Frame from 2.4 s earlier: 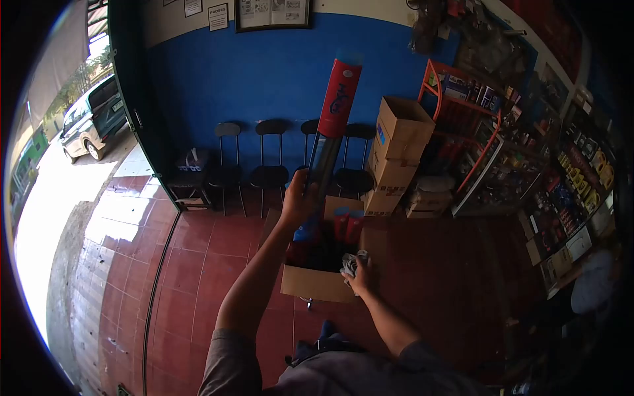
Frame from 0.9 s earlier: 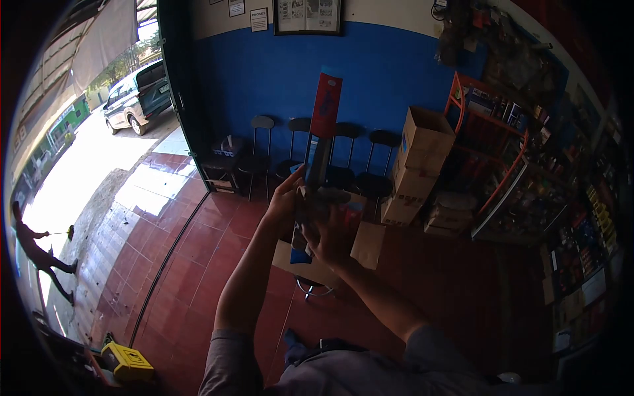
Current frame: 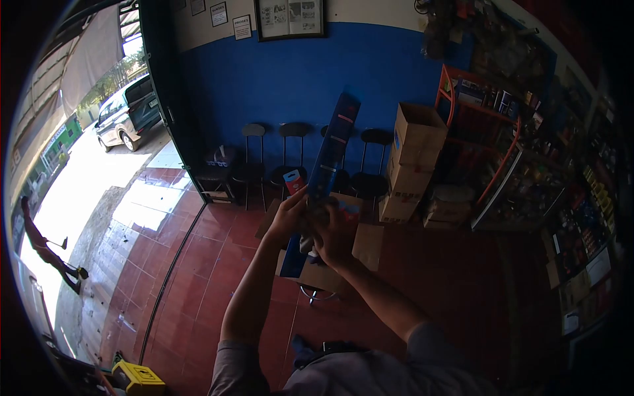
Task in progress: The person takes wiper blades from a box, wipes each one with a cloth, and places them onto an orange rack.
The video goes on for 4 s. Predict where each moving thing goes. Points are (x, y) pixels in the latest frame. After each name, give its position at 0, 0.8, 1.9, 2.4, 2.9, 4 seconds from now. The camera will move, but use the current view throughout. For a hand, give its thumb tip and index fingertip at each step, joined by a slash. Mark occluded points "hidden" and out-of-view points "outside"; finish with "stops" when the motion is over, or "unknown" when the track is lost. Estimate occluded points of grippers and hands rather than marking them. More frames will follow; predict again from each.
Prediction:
red and blue packaged wiper blade: (319, 188) (310, 202) (384, 178) (469, 188) (489, 168) (482, 168)
grey wiping cloth: (319, 223) (336, 143) (339, 265) (339, 265) hidden hidden
left hand: (305, 197)/(309, 187) (304, 203)/(307, 188) (387, 185)/(384, 189) (473, 193)/(468, 168) (491, 167)/(486, 146) (484, 163)/(479, 151)
right hand: (315, 234)/(310, 211) (334, 143)/(340, 130) (393, 198)/(390, 196) (470, 206)/(483, 185) (486, 185)/(497, 167) (482, 181)/(486, 166)

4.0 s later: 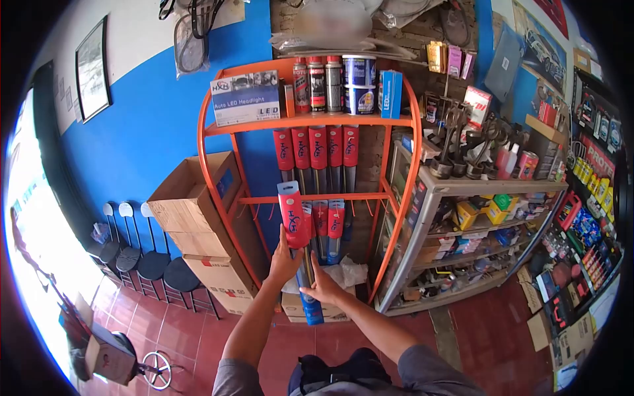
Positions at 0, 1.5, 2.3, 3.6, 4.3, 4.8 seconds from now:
red and blue packaged wiper blade: (302, 259) (350, 252) (350, 242) (349, 231) stops
left hand: (300, 251)/(279, 224) (347, 252)/(347, 247) (348, 251)/(340, 232) (322, 267)/(312, 250) (300, 254)/(283, 237) (243, 299)/(232, 272)
right hand: (302, 289)/(316, 252) (355, 257)/(376, 248) (350, 247)/(362, 230) (341, 269)/(362, 246) (345, 265)/(370, 234) (267, 301)/(313, 244)

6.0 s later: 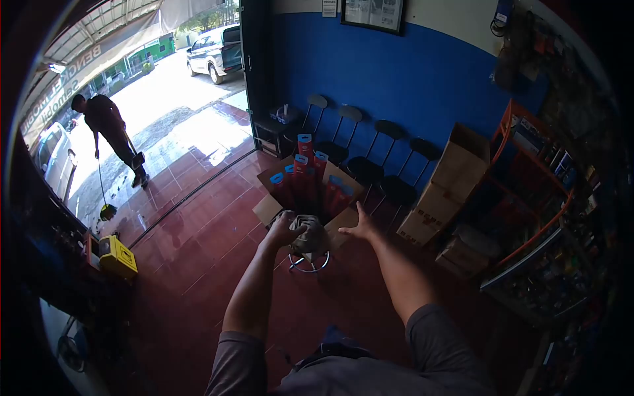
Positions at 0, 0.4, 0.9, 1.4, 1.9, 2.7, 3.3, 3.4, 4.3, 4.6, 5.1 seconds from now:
red and blue packaged wiper blade: (306, 166) (306, 166) (309, 167) (295, 128) (316, 106) (344, 156) (359, 154) (356, 150) (355, 156) (354, 152) (344, 153)
grey wiping cloth: (308, 236) (308, 236) (308, 236) (308, 236) (308, 236) (364, 158) (342, 138) (332, 163) (427, 124) (386, 117) (388, 128)
left hand: (307, 229)/(292, 212) (272, 200)/(260, 193) (255, 168)/(252, 175) (281, 126)/(287, 124) (299, 108)/(300, 106) (322, 141)/(332, 137) (336, 139)/(350, 132) (333, 136)/(346, 128) (324, 159)/(339, 137) (320, 150)/(336, 136) (324, 142)/(338, 127)
right hand: (339, 233)/(360, 202) (309, 189)/(329, 167) (306, 148)/(312, 143) (291, 89)/(295, 88) (291, 165)/(322, 163) (350, 145)/(374, 146) (324, 155)/(337, 136) (307, 181)/(318, 162) (434, 93)/(448, 106) (380, 94)/(396, 96) (401, 92)/(416, 104)

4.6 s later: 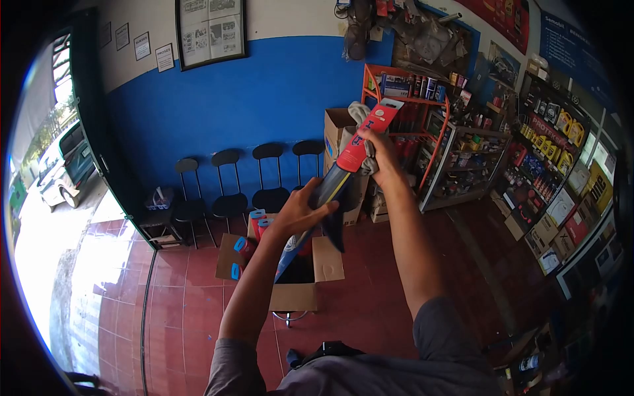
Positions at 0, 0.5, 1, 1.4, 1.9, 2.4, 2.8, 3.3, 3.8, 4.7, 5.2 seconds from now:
red and blue packaged wiper blade: (332, 188) (315, 194) (292, 189) (253, 180) (301, 185) (421, 173) (447, 160) (451, 141) (447, 130) (424, 161) (432, 153)
grey wiping cloth: (363, 144) (357, 151) (304, 179) (270, 281) (302, 281) stops
left hand: (337, 205)/(322, 184) (318, 196)/(312, 175) (284, 178)/(290, 170) (243, 178)/(249, 168) (287, 175)/(295, 175) (418, 168)/(424, 181) (440, 160)/(438, 149) (447, 143)/(444, 128) (444, 134)/(440, 121) (421, 165)/(418, 155) (428, 156)/(429, 147)
right hand: (366, 126)/(367, 121) (371, 117)/(373, 120) (291, 181)/(288, 165) (266, 289)/(256, 278) (316, 242)/(316, 234) (425, 165)/(422, 165) (449, 156)/(457, 144) (450, 142)/(457, 130) (446, 134)/(450, 121) (423, 166)/(426, 153) (430, 159)/(435, 147)

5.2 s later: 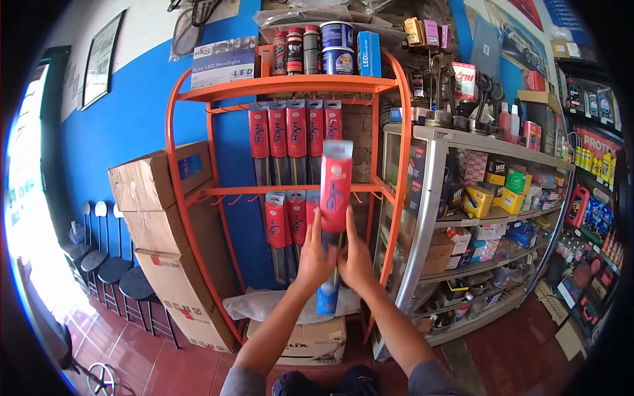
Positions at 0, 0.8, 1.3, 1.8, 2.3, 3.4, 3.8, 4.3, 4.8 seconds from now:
left hand: (329, 245)/(316, 211) (338, 260)/(322, 229) (336, 251)/(324, 222) (323, 267)/(310, 240) (323, 285)/(310, 265) (153, 289)/(159, 274) unknown
right hand: (339, 256)/(353, 213) (339, 258)/(351, 234) (335, 254)/(349, 227) (333, 262)/(357, 229) (314, 270)/(338, 237) (230, 298)/(331, 247) unknown

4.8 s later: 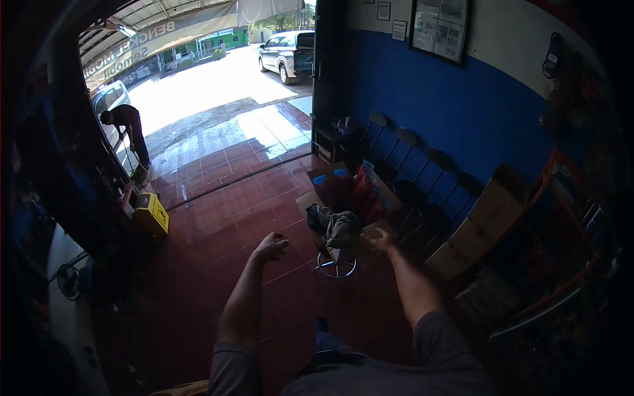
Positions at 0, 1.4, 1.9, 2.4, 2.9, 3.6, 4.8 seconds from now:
red and blue packaged wiper blade: hidden hidden (338, 167) (348, 144) (338, 140) (319, 174) (337, 160)
grey wiping cloth: (335, 228) (335, 228) (335, 228) (335, 228) (336, 219) (353, 136) (304, 184)
left hand: (289, 241)/(282, 236) (318, 170)/(317, 173) (325, 162)/(325, 162) (344, 146)/(345, 147) (333, 134)/(341, 136) (314, 170)/(326, 166) (334, 154)/(343, 151)
right hand: (361, 236)/(376, 228) (367, 184)/(377, 186) (352, 155)/(354, 156) (354, 151)/(369, 156) (336, 211)/(347, 212) (350, 134)/(361, 129) (311, 173)/(322, 168)

